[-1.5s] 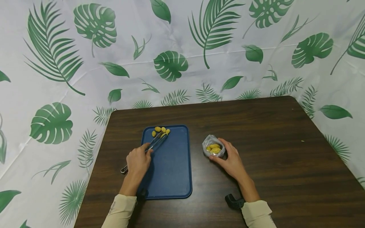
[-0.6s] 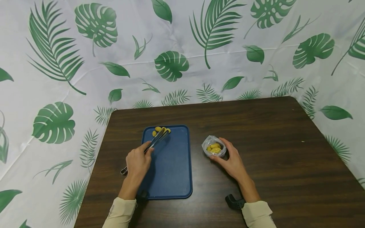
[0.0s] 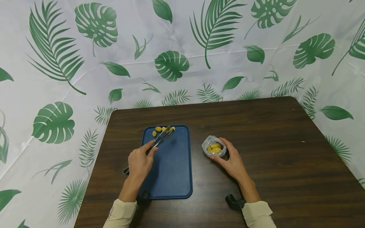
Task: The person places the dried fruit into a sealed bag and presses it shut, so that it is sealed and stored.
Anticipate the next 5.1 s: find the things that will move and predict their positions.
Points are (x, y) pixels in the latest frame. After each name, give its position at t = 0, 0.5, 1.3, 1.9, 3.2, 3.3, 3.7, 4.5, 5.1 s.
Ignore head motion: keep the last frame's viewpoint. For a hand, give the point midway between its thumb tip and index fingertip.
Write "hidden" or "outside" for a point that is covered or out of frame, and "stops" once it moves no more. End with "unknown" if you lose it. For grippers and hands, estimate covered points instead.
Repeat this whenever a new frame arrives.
metal tongs: (149, 150) (154, 150) (158, 151) (163, 151) (175, 153) (176, 153) (179, 156) (185, 154) (179, 151)
yellow dried fruit piece: (172, 129) (178, 130) (182, 132) (187, 133) (202, 137) (203, 138) (207, 141) (212, 141) hidden
left hand: (158, 144) (162, 145) (167, 145) (171, 147) (184, 150) (185, 150) (189, 153) (195, 151) (188, 147)

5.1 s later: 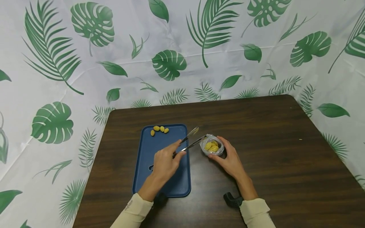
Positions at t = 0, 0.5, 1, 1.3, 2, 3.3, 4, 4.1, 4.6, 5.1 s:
metal tongs: (177, 150) (169, 149) (163, 148) (161, 148) (158, 148) (153, 146) (151, 147) stops
left hand: (186, 146) (177, 144) (172, 143) (169, 143) (166, 143) (161, 140) stops

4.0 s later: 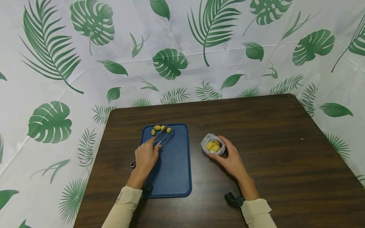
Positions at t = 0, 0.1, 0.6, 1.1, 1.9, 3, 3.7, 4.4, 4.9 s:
metal tongs: (152, 146) (152, 146) (152, 147) (151, 146) (155, 144) (160, 147) (165, 149) (172, 151) (177, 152)
yellow dried fruit piece: (169, 130) (169, 130) (169, 130) (168, 128) (173, 124) (181, 126) (190, 130) (198, 134) (203, 136)
left hand: (160, 140) (160, 140) (160, 142) (160, 140) (163, 139) (168, 141) (175, 144) (182, 147) (187, 148)

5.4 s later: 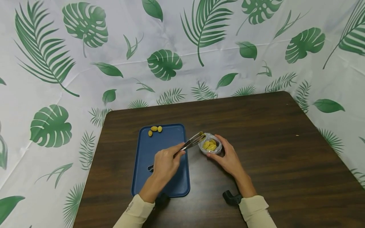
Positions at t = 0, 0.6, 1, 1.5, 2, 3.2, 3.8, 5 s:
metal tongs: (177, 151) (182, 149) (186, 148) (177, 146) (168, 147) (156, 146) (152, 146) (146, 145)
yellow dried fruit piece: (202, 135) (208, 133) (212, 143) hidden hidden hidden hidden hidden
left hand: (187, 147) (192, 145) (196, 143) (185, 141) (177, 142) (164, 141) (159, 140) (153, 139)

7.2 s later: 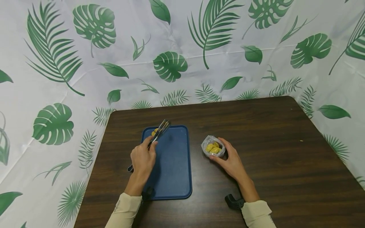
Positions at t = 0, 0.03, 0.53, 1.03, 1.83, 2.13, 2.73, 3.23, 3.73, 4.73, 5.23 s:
metal tongs: (149, 145) (149, 145) (153, 145) (155, 145) (160, 146) (162, 147) (168, 148) (172, 149) (175, 150) (181, 150) (185, 150)
yellow dried fruit piece: (167, 124) (166, 124) (170, 125) (174, 126) (181, 128) (183, 129) (191, 132) (196, 134) (200, 135) (205, 136) (208, 136)
left hand: (157, 138) (157, 138) (160, 139) (163, 139) (168, 141) (170, 142) (177, 144) (181, 146) (185, 147) (191, 147) (194, 147)

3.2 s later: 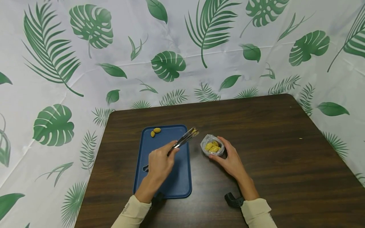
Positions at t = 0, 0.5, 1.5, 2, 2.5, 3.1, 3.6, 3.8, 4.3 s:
metal tongs: (171, 149) (174, 150) (180, 149) (183, 149) (187, 149) (190, 149) (184, 148) (181, 147) (172, 147)
yellow dried fruit piece: (195, 133) (198, 134) (204, 135) (207, 136) (211, 136) (216, 144) stops
left hand: (180, 145) (184, 146) (190, 146) (193, 146) (196, 146) (200, 146) (193, 144) (189, 143) (181, 142)

